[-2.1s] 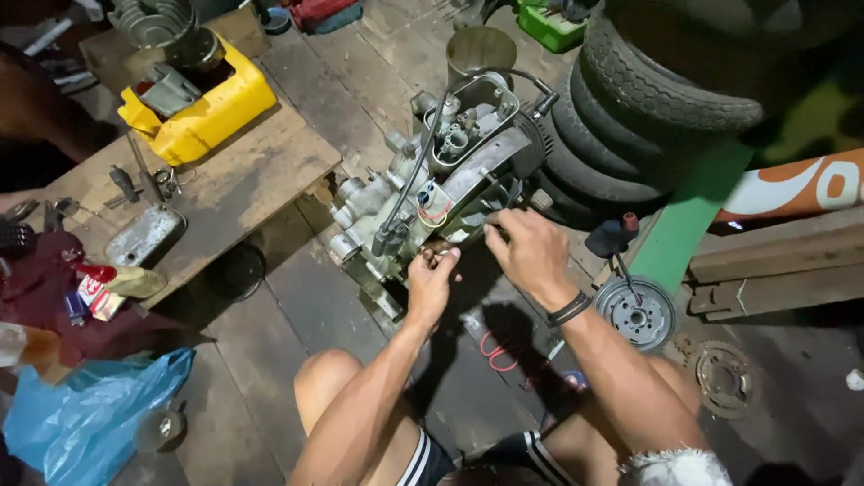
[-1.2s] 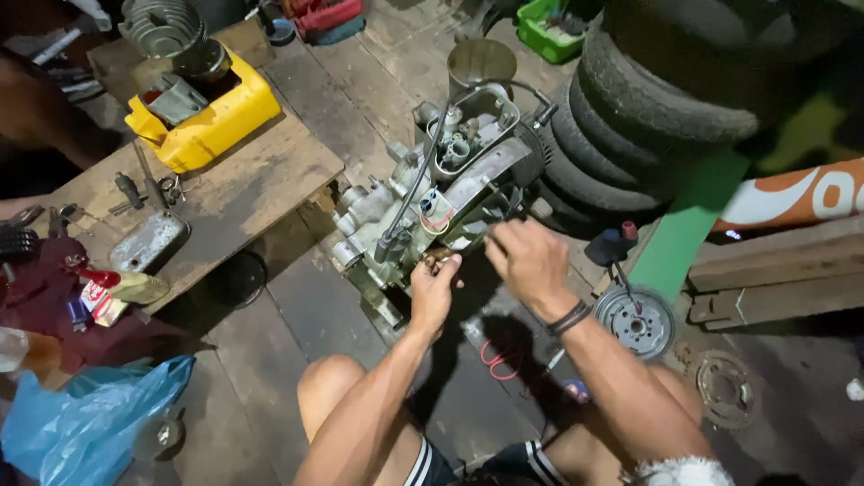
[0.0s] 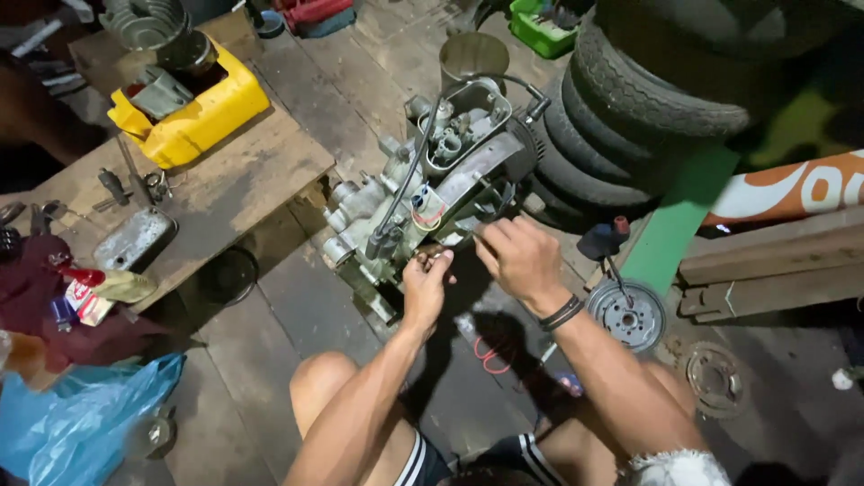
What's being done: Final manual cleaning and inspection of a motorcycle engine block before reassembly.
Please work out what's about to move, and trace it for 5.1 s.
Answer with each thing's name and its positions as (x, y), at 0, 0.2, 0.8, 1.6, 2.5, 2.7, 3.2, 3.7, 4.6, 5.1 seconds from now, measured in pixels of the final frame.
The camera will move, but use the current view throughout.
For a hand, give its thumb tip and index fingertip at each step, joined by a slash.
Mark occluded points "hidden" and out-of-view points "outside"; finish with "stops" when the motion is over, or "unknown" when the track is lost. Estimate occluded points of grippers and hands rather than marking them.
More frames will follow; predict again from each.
right hand: (474, 238)/(487, 242) (483, 228)/(493, 231) (478, 229)/(483, 229) (481, 234)/(483, 236) (473, 233)/(470, 231) (476, 234)/(476, 234) (476, 233)/(476, 230) (478, 234)/(475, 228) (494, 227)/(491, 221) (494, 231)/(492, 224)

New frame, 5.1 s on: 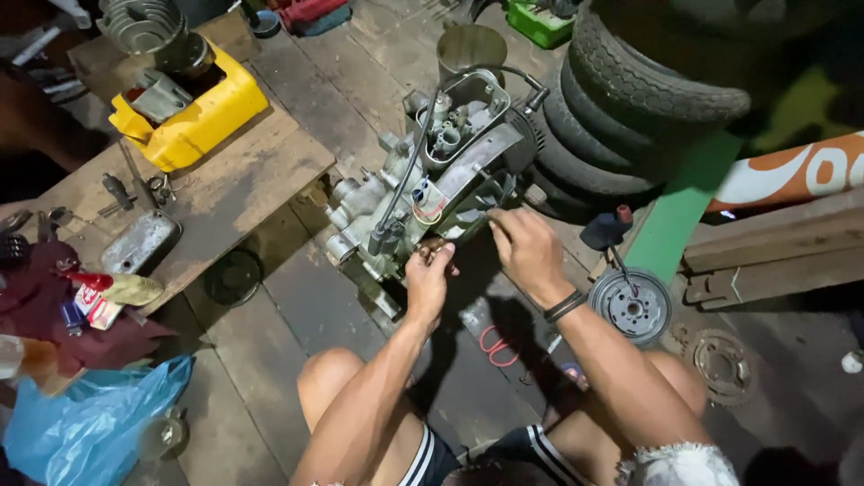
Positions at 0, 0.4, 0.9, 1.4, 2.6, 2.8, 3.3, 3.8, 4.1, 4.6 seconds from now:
right hand: (493, 225)/(491, 218) (487, 229)/(485, 226) (487, 230)/(487, 224) (495, 221)/(493, 215) (496, 223)/(496, 219) (497, 217)/(508, 226) (531, 226)/(536, 226) (517, 225)/(525, 236) (575, 240)/(575, 238) (576, 258)/(579, 242)

